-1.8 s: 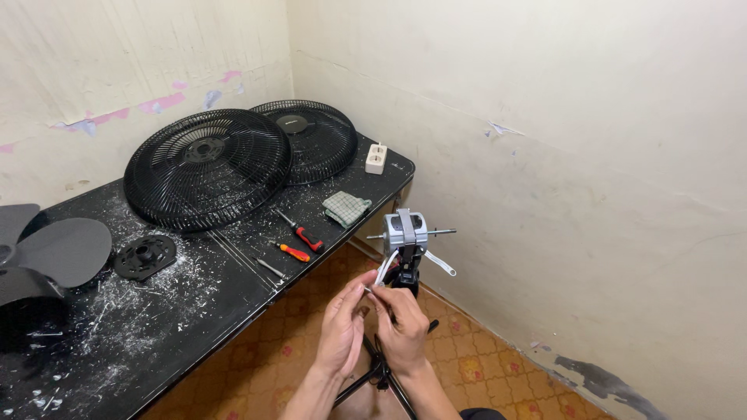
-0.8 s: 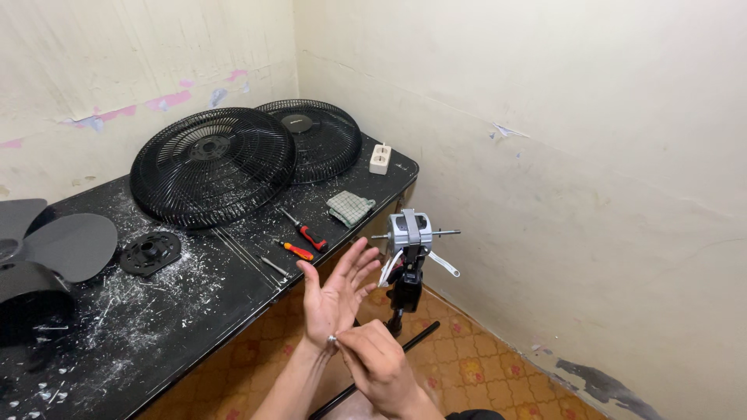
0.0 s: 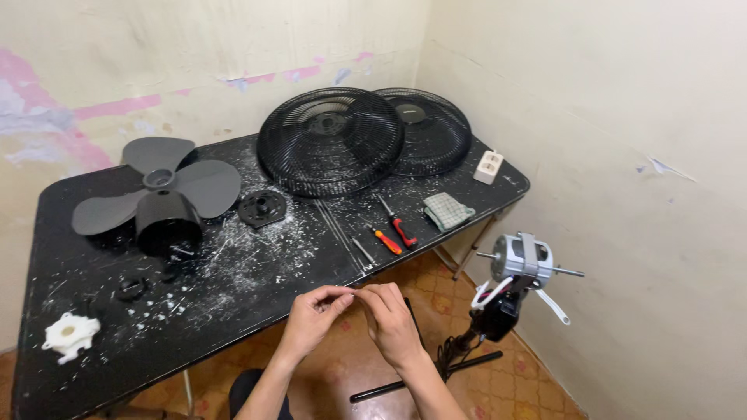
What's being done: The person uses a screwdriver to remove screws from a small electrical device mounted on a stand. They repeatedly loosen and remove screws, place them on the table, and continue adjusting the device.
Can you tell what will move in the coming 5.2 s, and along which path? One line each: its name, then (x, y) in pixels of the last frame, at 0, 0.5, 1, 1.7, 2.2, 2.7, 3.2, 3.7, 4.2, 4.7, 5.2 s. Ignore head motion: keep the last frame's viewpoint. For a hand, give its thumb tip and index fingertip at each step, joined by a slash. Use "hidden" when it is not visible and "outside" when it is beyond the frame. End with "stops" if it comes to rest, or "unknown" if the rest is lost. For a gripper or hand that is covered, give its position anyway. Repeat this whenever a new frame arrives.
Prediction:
silver fan motor on black stand: (523, 261) (523, 261) (523, 261) (523, 261) (523, 261) (523, 261) (523, 261) (523, 261) (532, 252) (528, 253) (510, 250)
small silver screw: (351, 295) (256, 309) (209, 334) (144, 337) (144, 335) (141, 336) (153, 332) (166, 328) hidden hidden hidden
left hand: (349, 300)/(353, 293) (262, 315)/(264, 307) (214, 343)/(214, 335) (142, 346)/(139, 339) (149, 346)/(142, 333) (137, 344)/(133, 333) (192, 316)/(187, 317) (372, 283)/(373, 277) (483, 328)/(489, 279) (514, 332)/(510, 307) (529, 310)/(500, 283)
right hand: (363, 303)/(357, 291) (270, 314)/(261, 304) (220, 332)/(214, 328) (218, 320)/(214, 316) (221, 322)/(215, 316) (229, 323)/(221, 317) (328, 329)/(329, 325) (497, 330)/(498, 325) (518, 270)/(579, 255) (512, 263)/(553, 239) (509, 271)/(530, 230)

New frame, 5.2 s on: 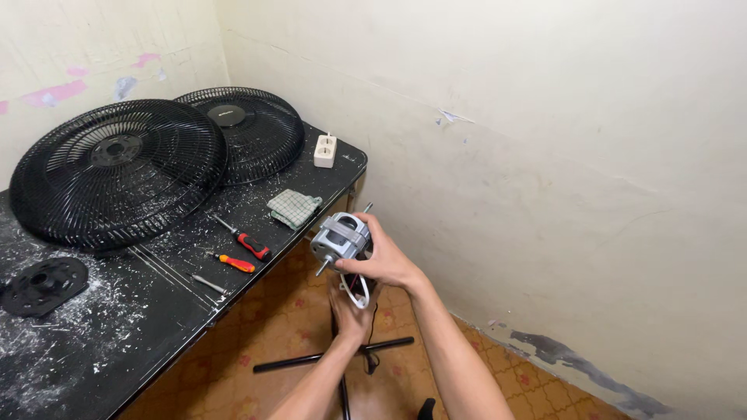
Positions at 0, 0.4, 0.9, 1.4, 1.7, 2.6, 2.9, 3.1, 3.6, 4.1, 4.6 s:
silver fan motor on black stand: (342, 239) (354, 236) (354, 233) (361, 234) (362, 233) (343, 240) (355, 222) (355, 226) (349, 218) (328, 223) (328, 216)
red and orange screwdriver: (235, 262) (235, 262) (234, 261) (245, 243) (265, 238) (320, 259) (337, 265) (329, 270) (314, 263) (288, 285) (283, 287)
left hand: (382, 285)/(352, 270) (376, 298)/(352, 270) (218, 285)/(235, 260) (234, 252)/(235, 236) (272, 249)/(265, 239) (370, 291)/(343, 272) (357, 292)/(353, 264) (347, 293)/(348, 253) (336, 273)/(330, 254) (293, 277)/(303, 271) (296, 277)/(301, 275)
right hand: (340, 264)/(352, 215) (353, 261)/(360, 217) (355, 253)/(360, 218) (362, 254)/(367, 218) (369, 251)/(374, 211) (341, 266)/(347, 218) (350, 245)/(364, 202) (352, 246)/(366, 205) (345, 224)/(372, 194) (355, 259)/(342, 242) (329, 279)/(333, 258)

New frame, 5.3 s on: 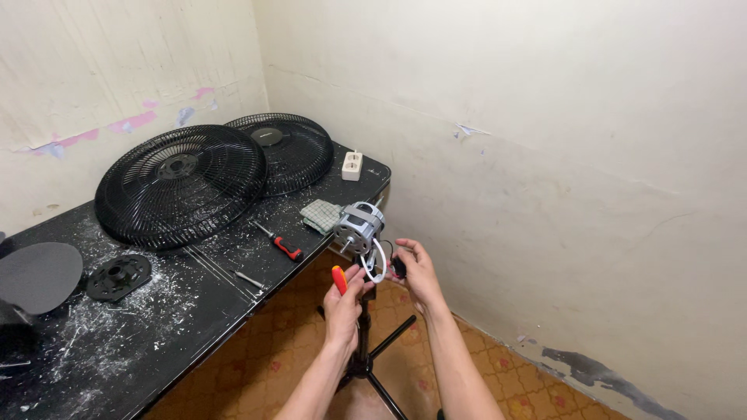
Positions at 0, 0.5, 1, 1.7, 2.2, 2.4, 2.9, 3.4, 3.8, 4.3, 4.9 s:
silver fan motor on black stand: (360, 228) (363, 228) (358, 225) (353, 225) (364, 225) (364, 228) (374, 227) (382, 223) stops
red and orange screwdriver: (340, 281) (339, 283) (347, 298) (354, 302) (379, 290) (368, 305) (343, 307) (325, 274) (345, 278) (355, 284) (365, 285)
left hand: (358, 280)/(357, 267) (358, 277)/(354, 272) (349, 279)/(361, 279) (358, 284)/(370, 281) (391, 276)/(396, 276) (380, 295)/(385, 297) (344, 305)/(345, 293) (321, 272)/(315, 276) (338, 272)/(339, 269) (357, 268)/(359, 249) (366, 265)/(365, 246)
right hand: (401, 249)/(398, 242) (388, 264)/(380, 255) (381, 262)/(380, 256) (382, 212)/(380, 209) (382, 254)/(396, 208) (366, 251)/(374, 200) (375, 238)/(371, 202) (386, 236)/(385, 195) (385, 231)/(386, 201) (383, 237)/(388, 208) (395, 235)/(394, 205)

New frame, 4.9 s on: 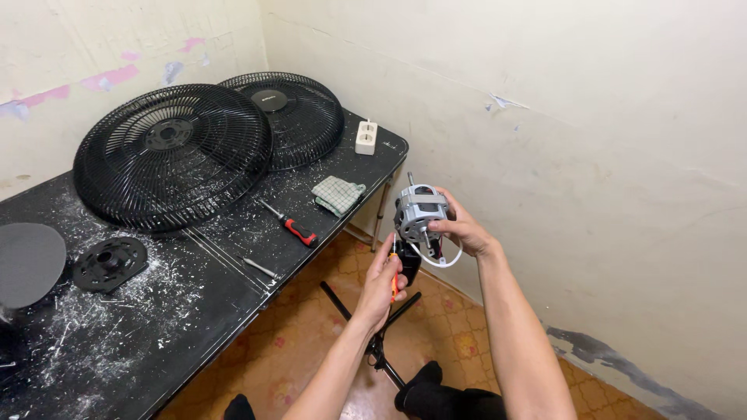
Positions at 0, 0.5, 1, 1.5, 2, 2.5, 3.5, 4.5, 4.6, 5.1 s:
silver fan motor on black stand: (421, 212) (420, 215) (402, 220) (402, 220) (416, 217) stops
red and orange screwdriver: (393, 281) (395, 280) (423, 279) (433, 269) (454, 265) (449, 261) (440, 260) stops
left hand: (397, 259)/(392, 236) (398, 264)/(400, 250) (407, 270)/(405, 264) (361, 234)/(363, 202) (412, 252)/(391, 217) (411, 247)/(392, 234) (409, 249)/(396, 240) stops
right hand: (431, 226)/(426, 189) (435, 229)/(433, 189) (423, 293)/(427, 275) (437, 274)/(431, 263) (458, 274)/(453, 264) (456, 266)/(449, 260) (453, 262)/(441, 264) (458, 256)/(448, 267) (457, 256)/(447, 267) (451, 251)/(435, 264)

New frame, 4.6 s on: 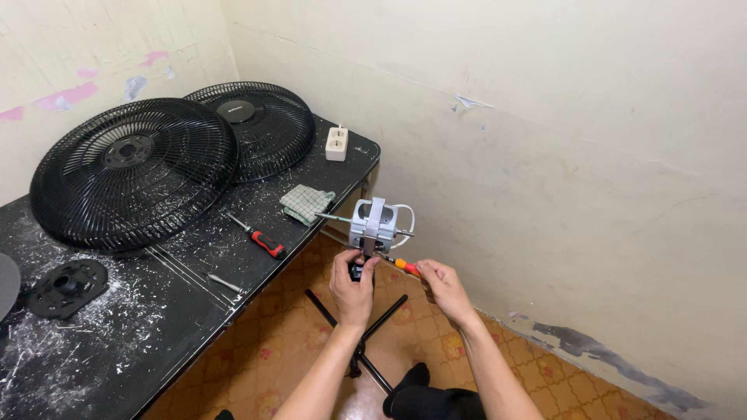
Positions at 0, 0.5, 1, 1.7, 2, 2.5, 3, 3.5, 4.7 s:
left hand: (376, 259)/(358, 252) (372, 259)/(356, 253) (373, 258)/(357, 252) (385, 259)/(364, 246) (385, 255)/(361, 244) (388, 255)/(359, 245) (383, 255)/(358, 242) (368, 249)/(362, 243) (355, 246)/(362, 247)
right hand: (422, 263)/(413, 275) (414, 259)/(401, 273) (404, 278)/(404, 261) (415, 276)/(418, 267) (416, 275)/(414, 262) (422, 271)/(417, 286) (425, 271)/(407, 281) (412, 284)/(419, 275) (406, 269)/(411, 258)

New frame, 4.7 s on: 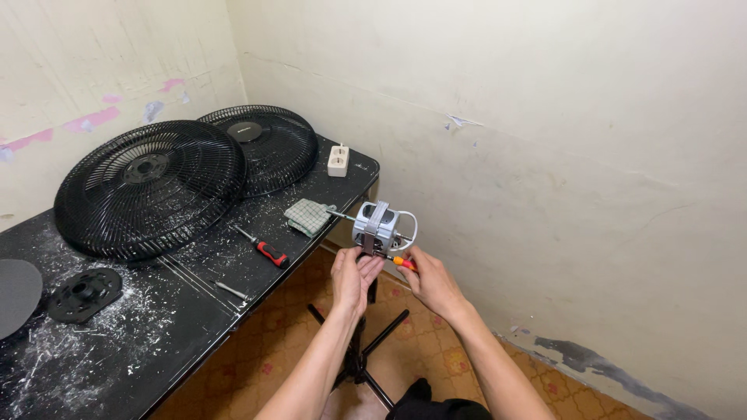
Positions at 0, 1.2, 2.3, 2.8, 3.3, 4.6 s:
red and orange screwdriver: (405, 264) (397, 269) (392, 272) (390, 277) (388, 277) (395, 267)
left hand: (354, 249)/(361, 250) (339, 251)/(356, 253) (342, 253)/(356, 254) (353, 254)/(356, 255) stops
right hand: (401, 268)/(406, 258) (394, 274)/(402, 265) (387, 277)/(390, 264) (391, 285)/(385, 262) (391, 286)/(385, 261) (376, 259)/(386, 262)

